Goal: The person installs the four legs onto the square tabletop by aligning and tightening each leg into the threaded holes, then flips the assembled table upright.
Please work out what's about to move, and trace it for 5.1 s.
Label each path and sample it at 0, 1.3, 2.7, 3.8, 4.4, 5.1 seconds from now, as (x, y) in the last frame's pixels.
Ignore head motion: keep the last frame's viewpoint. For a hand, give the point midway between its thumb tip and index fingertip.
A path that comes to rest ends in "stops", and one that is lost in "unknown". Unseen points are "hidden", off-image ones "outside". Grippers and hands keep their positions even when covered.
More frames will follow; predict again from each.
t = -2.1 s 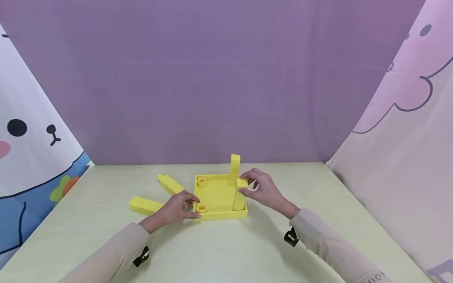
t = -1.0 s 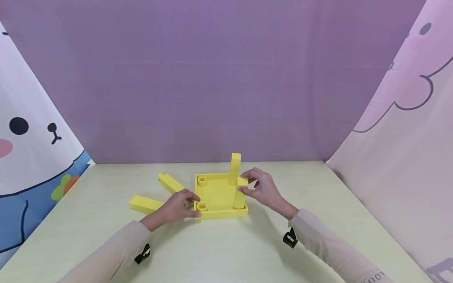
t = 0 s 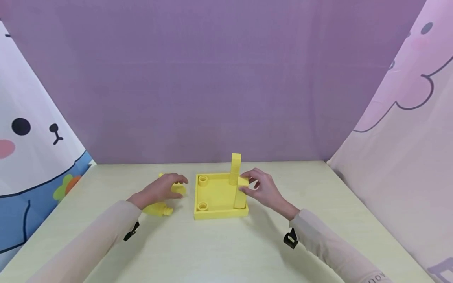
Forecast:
yellow square table leg: (173, 186) (174, 186) (174, 173) (188, 163) (199, 162) (203, 167)
left hand: (184, 191) (179, 192) (178, 177) (188, 156) (197, 153) (201, 158)

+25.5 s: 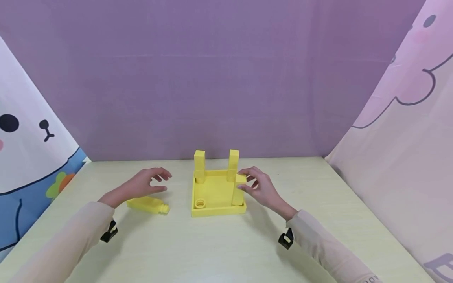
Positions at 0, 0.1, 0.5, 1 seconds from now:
left hand: (167, 184) (165, 186) (149, 192) (138, 196)

